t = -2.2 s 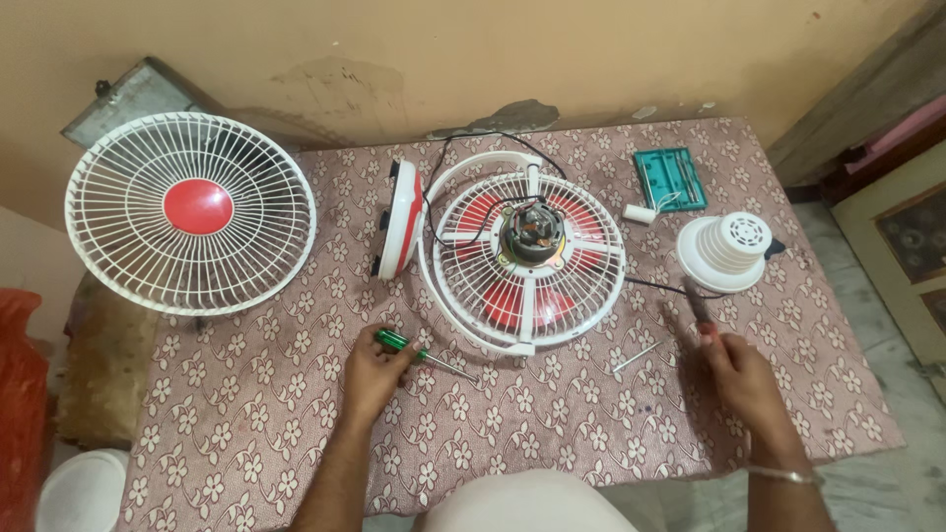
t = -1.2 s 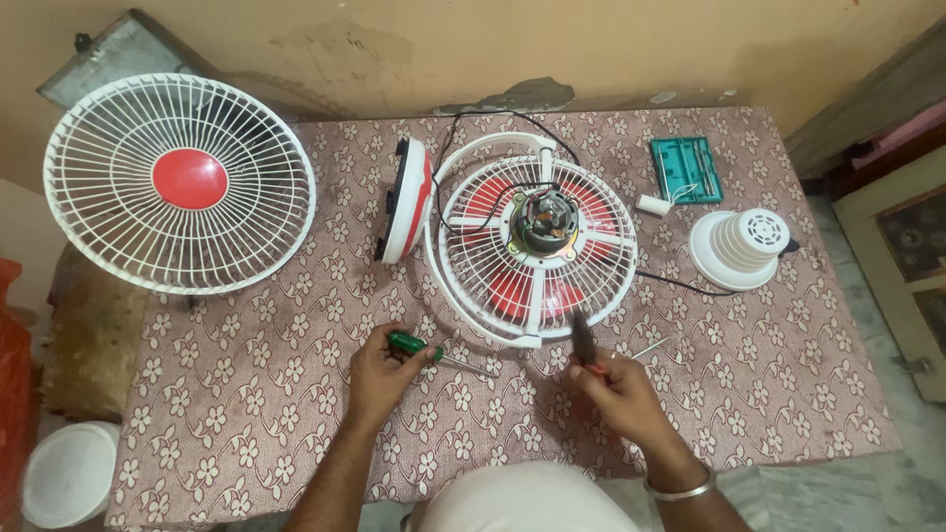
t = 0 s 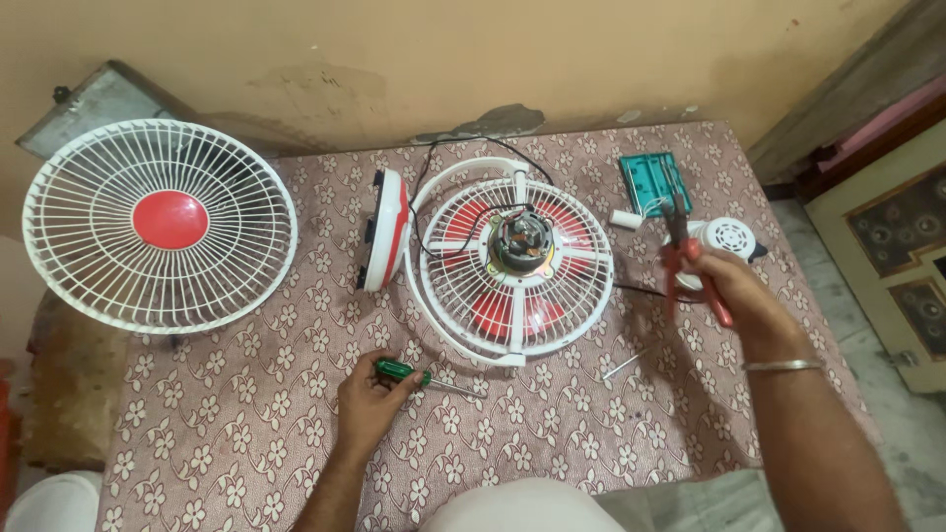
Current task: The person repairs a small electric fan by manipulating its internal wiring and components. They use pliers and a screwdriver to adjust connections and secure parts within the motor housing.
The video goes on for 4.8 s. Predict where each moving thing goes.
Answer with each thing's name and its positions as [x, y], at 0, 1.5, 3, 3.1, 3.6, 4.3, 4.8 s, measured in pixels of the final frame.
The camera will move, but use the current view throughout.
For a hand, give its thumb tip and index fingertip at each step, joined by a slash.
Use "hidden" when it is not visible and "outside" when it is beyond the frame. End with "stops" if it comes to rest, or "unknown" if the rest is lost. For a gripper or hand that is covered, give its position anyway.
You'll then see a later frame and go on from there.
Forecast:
red-handled pliers: [687, 259] [671, 273] [556, 277] [554, 273] [606, 293] [641, 393] [631, 387]
green-handled screwdriver: [426, 380] [429, 382] [454, 386] stops
white cylindrical capacitor with wires: [627, 219] [632, 234] [508, 265] [509, 263] [511, 262] [513, 255] [519, 252]
left hand: [417, 379]/[398, 360] [423, 382]/[400, 352] [519, 292]/[502, 271] [516, 289]/[502, 272] [524, 287]/[506, 279] [523, 278]/[512, 262] [533, 278]/[514, 244]
right hand: [675, 259]/[663, 252] [677, 305]/[646, 282] [565, 295]/[561, 304] [560, 293]/[567, 294] [602, 293]/[587, 311] [651, 396]/[624, 415] [639, 397]/[614, 394]

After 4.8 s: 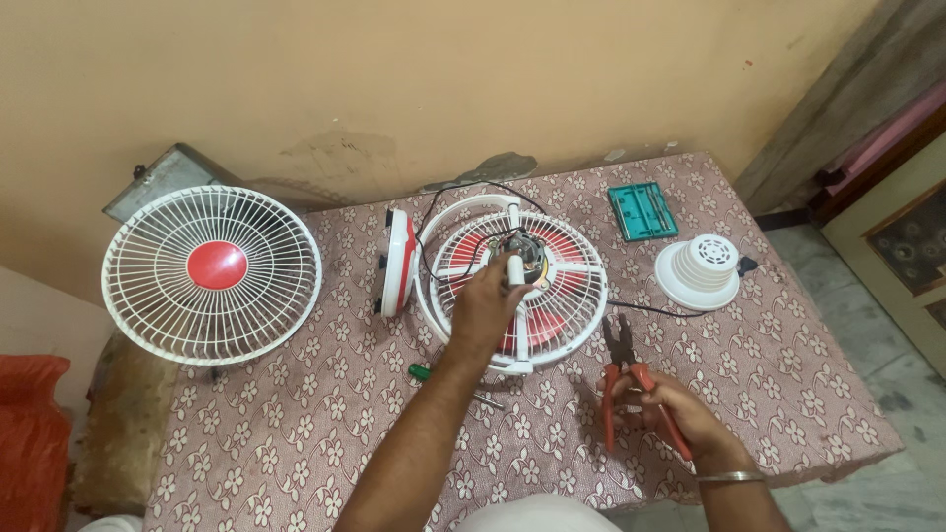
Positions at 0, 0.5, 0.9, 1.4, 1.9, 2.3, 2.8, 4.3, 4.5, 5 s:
red-handled pliers: [628, 383] [640, 389] [636, 394] [627, 397] [660, 369] [658, 358] [668, 374] stops
left hand: [530, 292]/[511, 264] [539, 292]/[508, 247] [538, 295]/[514, 246] [542, 289]/[513, 253] [541, 292]/[516, 250] [542, 293]/[519, 253] [528, 278]/[517, 247] [501, 261]/[514, 241] [496, 252]/[503, 220] [507, 268]/[522, 232]
right hand: [640, 395]/[617, 395] [654, 407]/[626, 403] [650, 413]/[624, 411] [640, 418]/[615, 412] [655, 384]/[663, 384] [651, 364]/[672, 360] [517, 296]/[528, 262] [512, 284]/[534, 280] [516, 285]/[529, 268] [518, 279]/[526, 261]

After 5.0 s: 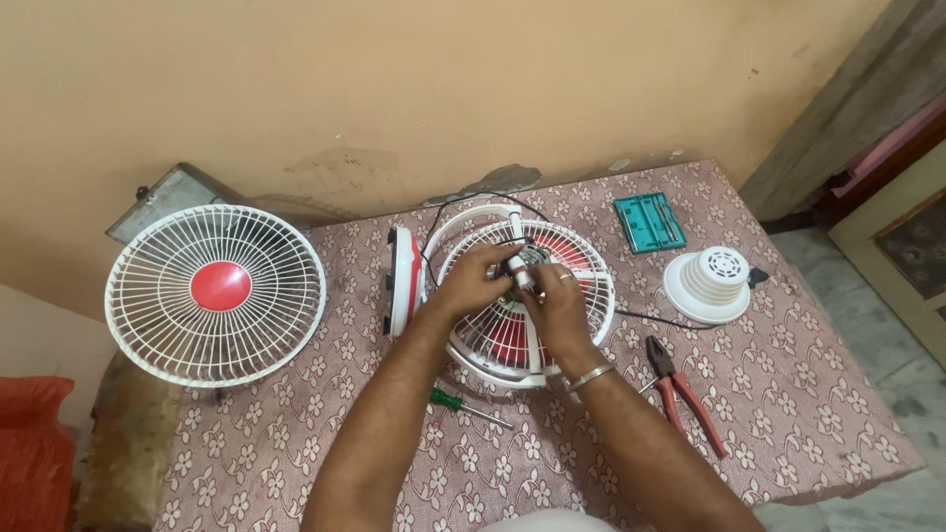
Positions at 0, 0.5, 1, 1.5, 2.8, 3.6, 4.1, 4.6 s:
left hand: [508, 282]/[523, 246] [516, 286]/[517, 243] [508, 265]/[518, 245] [503, 267]/[523, 248] [530, 279]/[500, 267] [526, 278]/[504, 255] stops
right hand: [519, 293]/[527, 275] [518, 288]/[529, 255] [514, 289]/[527, 251] [517, 293]/[527, 250] [522, 292]/[532, 257] [522, 294]/[537, 259] [526, 292]/[534, 266] [520, 293]/[533, 251]

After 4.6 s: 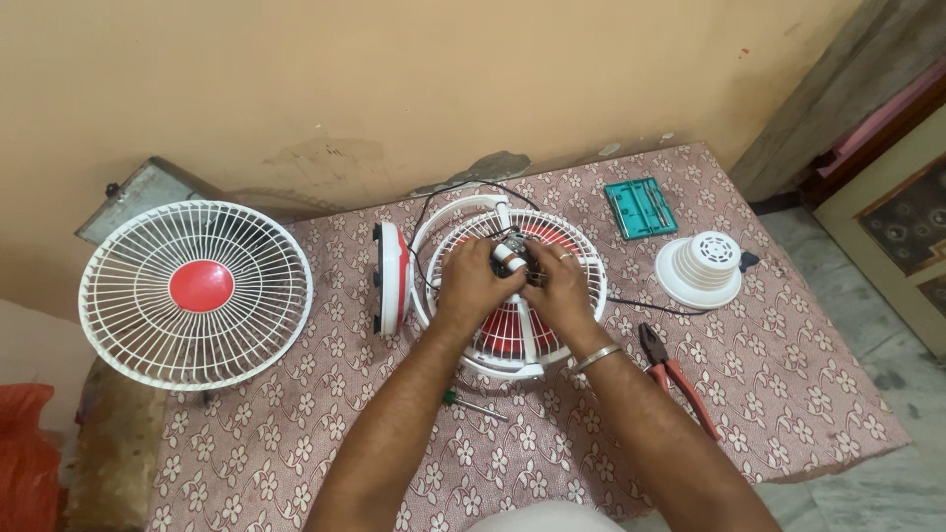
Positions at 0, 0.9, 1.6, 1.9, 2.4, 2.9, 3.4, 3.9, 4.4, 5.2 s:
left hand: [521, 273]/[494, 250] [525, 276]/[496, 242] [517, 272]/[497, 257] [508, 260]/[501, 249] [506, 258]/[492, 245] [508, 263]/[498, 249] [508, 260]/[500, 259] [508, 263]/[503, 258] [506, 260]/[499, 246] [517, 253]/[499, 232]

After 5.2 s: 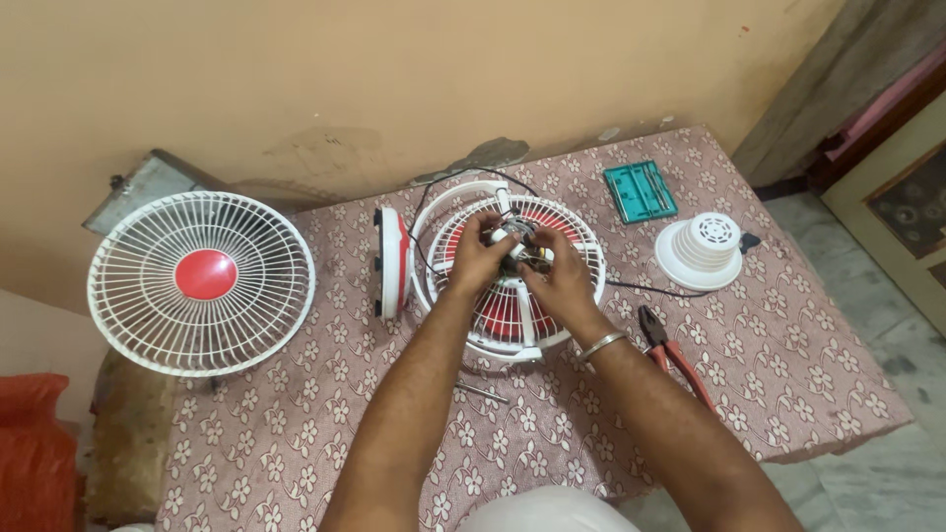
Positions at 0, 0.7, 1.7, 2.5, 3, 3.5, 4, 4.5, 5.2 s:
left hand: [517, 235]/[499, 216] [515, 234]/[500, 224] [480, 276]/[476, 271] [505, 292]/[508, 287] [504, 290]/[500, 278] [500, 312]/[494, 289] [507, 300]/[503, 281] [507, 299]/[506, 283] [511, 307]/[510, 289]
right hand: [520, 267]/[538, 231] [526, 267]/[534, 253] [532, 263]/[526, 260] [522, 278]/[520, 269] [528, 275]/[527, 268] [532, 282]/[532, 269] [531, 273]/[536, 259] [516, 261]/[520, 254] [514, 265]/[518, 248]

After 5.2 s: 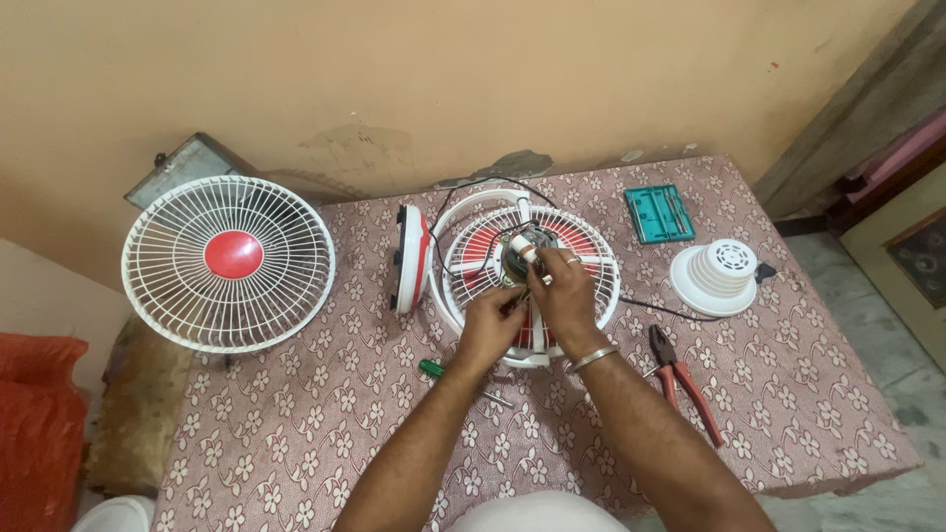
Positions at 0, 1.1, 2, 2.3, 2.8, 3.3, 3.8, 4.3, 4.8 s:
green-handled screwdriver: [439, 372] [439, 372] [439, 372] [439, 372] [439, 372] [439, 372] [439, 372] [439, 372] [487, 383]
left hand: [524, 309]/[523, 292] [536, 262]/[517, 218] [537, 256]/[515, 220] [522, 250]/[511, 222] [516, 259]/[516, 228] [528, 258]/[521, 230] [534, 267]/[513, 231] stops
right hand: [531, 268]/[536, 252] [536, 269]/[540, 255] [547, 273]/[557, 259] [544, 276]/[553, 260] [528, 269]/[536, 247] [546, 269]/[550, 252] [542, 275]/[543, 256] [509, 362]/[505, 354] [488, 404]/[470, 390]

